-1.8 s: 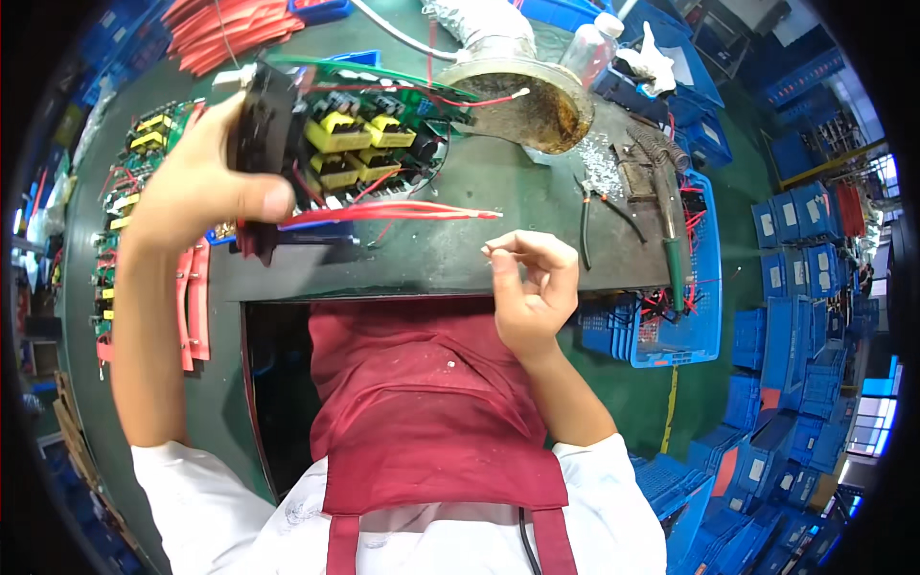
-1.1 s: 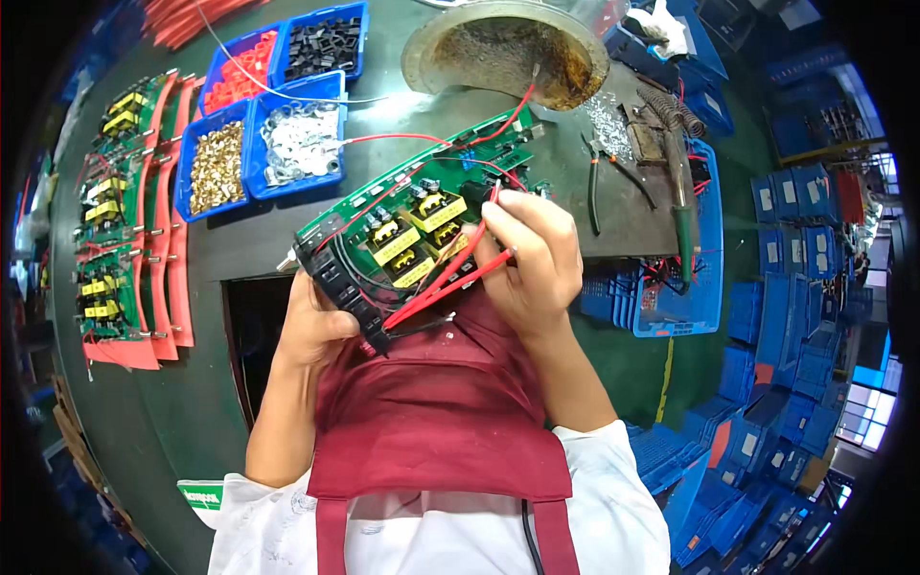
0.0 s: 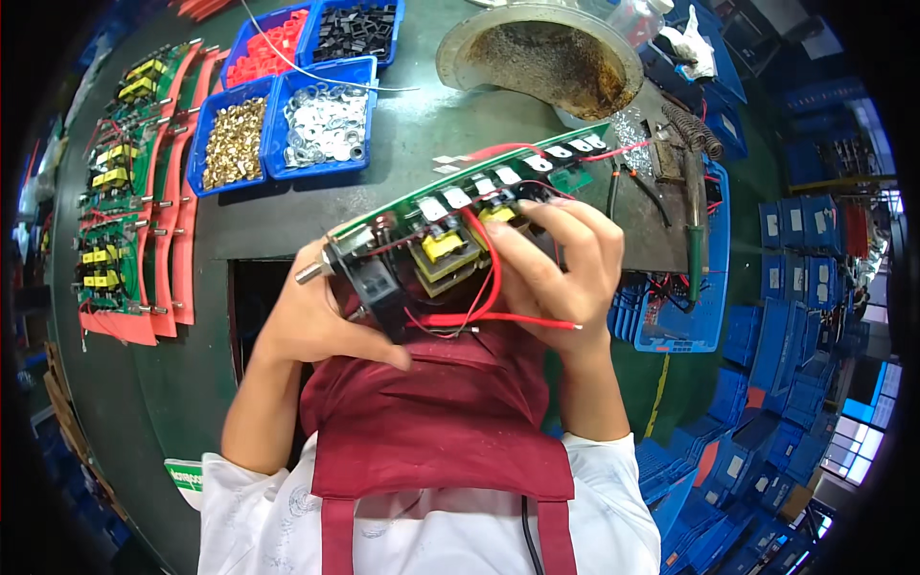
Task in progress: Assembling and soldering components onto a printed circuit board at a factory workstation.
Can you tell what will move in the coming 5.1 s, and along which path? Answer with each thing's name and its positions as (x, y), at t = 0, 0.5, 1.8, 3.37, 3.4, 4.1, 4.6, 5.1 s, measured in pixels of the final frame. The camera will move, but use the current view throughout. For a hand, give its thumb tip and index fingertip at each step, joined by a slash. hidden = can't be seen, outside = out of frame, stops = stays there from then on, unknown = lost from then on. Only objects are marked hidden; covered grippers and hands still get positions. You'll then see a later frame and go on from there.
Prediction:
green circuit board with black end panel: (460, 230) (525, 172) (486, 177) stops
green-handled soldering iron: (696, 223) (696, 223) (688, 240) (584, 170) (583, 171) (581, 172) (584, 185) (586, 197)
solder wire: (319, 78) (319, 78) (341, 129) (423, 203) (422, 204) (430, 204) (435, 206) (445, 214)
left hand: (411, 361)/(412, 231) (461, 222)/(512, 212) (354, 134)/(350, 123) (408, 203)/(397, 203) (409, 203)/(398, 203) (414, 204)/(401, 205) (419, 203)/(410, 204) (428, 205)/(416, 211)
right hand: (516, 252)/(503, 229) (703, 299)/(689, 298) (733, 271)/(708, 256) (647, 137)/(624, 147) (646, 136)/(624, 146) (648, 138)/(623, 148) (657, 161)/(630, 171) (660, 176)/(631, 182)

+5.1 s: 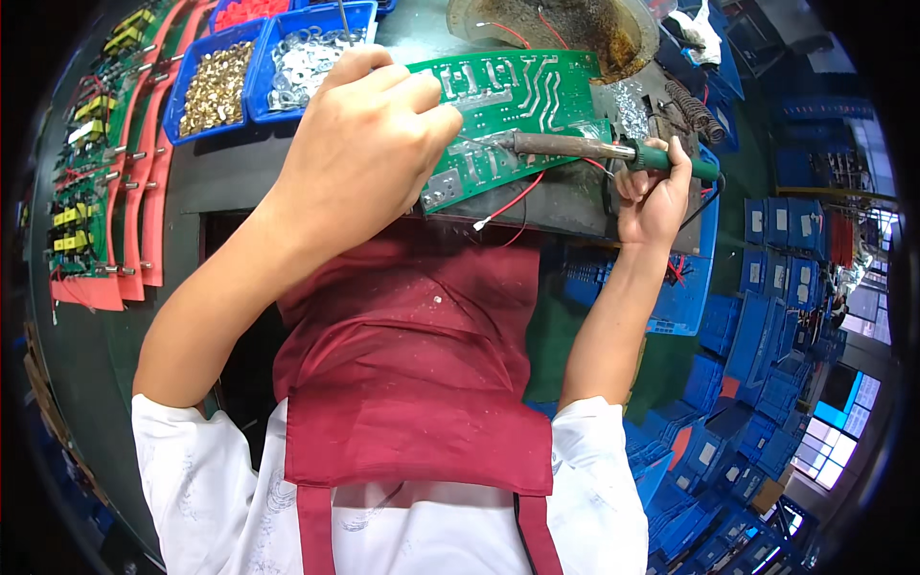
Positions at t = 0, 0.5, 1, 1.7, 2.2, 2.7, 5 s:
green circuit board with black end panel: (492, 126) (492, 126) (492, 126) (492, 126) (492, 126) (492, 126) (38, 349)
green-handled soldering iron: (607, 149) (607, 158) (638, 174) (685, 188) stops
solder wire: (463, 139) (367, 80) (300, 62) (247, 65) (215, 69) stops
black-handled wire cutters: (609, 187) (609, 187) (609, 187) (609, 187) (669, 182) (542, 190) (583, 119)
left hand: (438, 135)/(424, 141) (356, 87)/(348, 79) (296, 68)/(287, 63) (277, 67)/(272, 62) (341, 85)/(344, 57) (485, 184)/(503, 129) (51, 351)/(39, 368)
right hand: (677, 141)/(648, 143) (677, 153)/(647, 154) (702, 195)/(676, 184) (679, 210)/(686, 200) (650, 196)/(680, 178) (536, 224)/(578, 176) (509, 137)/(544, 110)

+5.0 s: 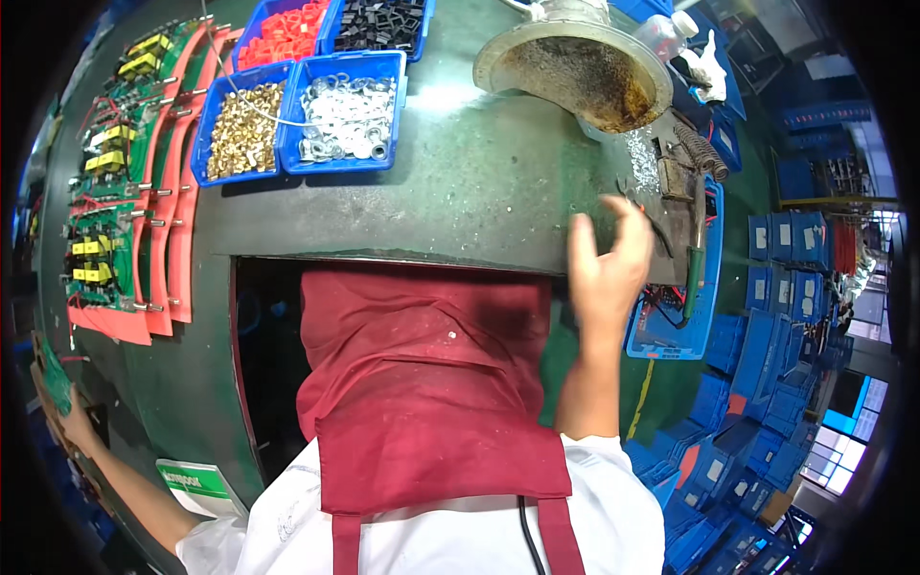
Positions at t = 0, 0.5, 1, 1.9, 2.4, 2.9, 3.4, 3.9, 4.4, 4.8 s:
green circuit board with black end panel: (55, 377) hidden hidden (123, 535) stops
green circuit board with yellow transformers: (99, 262) (99, 262) (99, 262) (106, 245) (79, 296) hidden (240, 210) (691, 138) (667, 105) (655, 94)
black-handled wire cutters: (640, 213) (596, 255) (559, 253) (667, 238) (663, 246) (659, 252) stops
right hand: (578, 224)/(608, 202) (583, 272)/(609, 237) (561, 273)/(587, 239) (672, 257)/(694, 240) (616, 275)/(634, 240) (540, 345)/(548, 305) (348, 521)/outside (780, 245)/(764, 217) (776, 210)/(766, 196) (720, 156)/(738, 144)

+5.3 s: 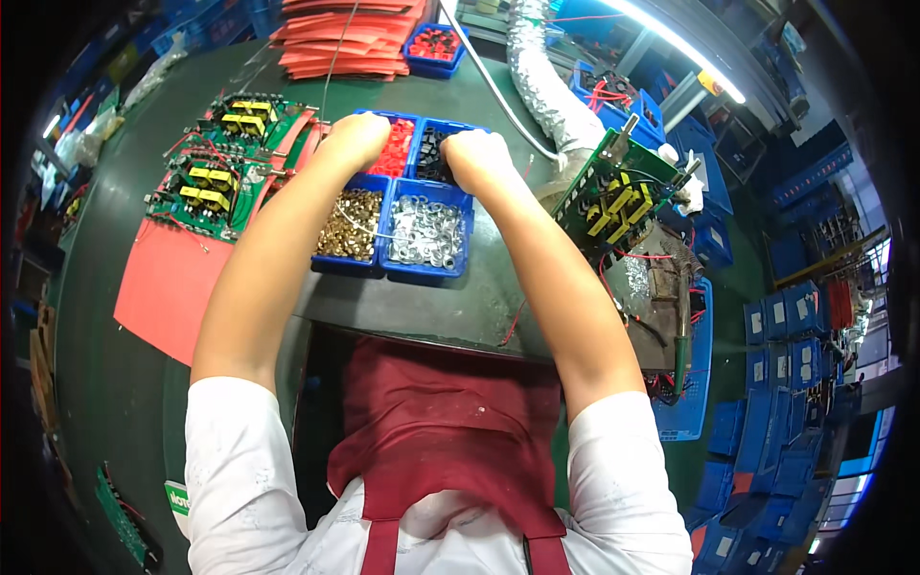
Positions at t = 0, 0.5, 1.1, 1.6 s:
red plastic bushing: hidden hidden (684, 152) (698, 186)
black plastic bushing: hidden hidden (586, 250) (739, 207)
left hand: (367, 148)/(372, 146) (543, 111)/(541, 102) (679, 165)/(678, 144) (690, 188)/(680, 155)
right hand: (462, 160)/(456, 159) (478, 169)/(469, 163) (594, 263)/(595, 233) (744, 215)/(738, 198)

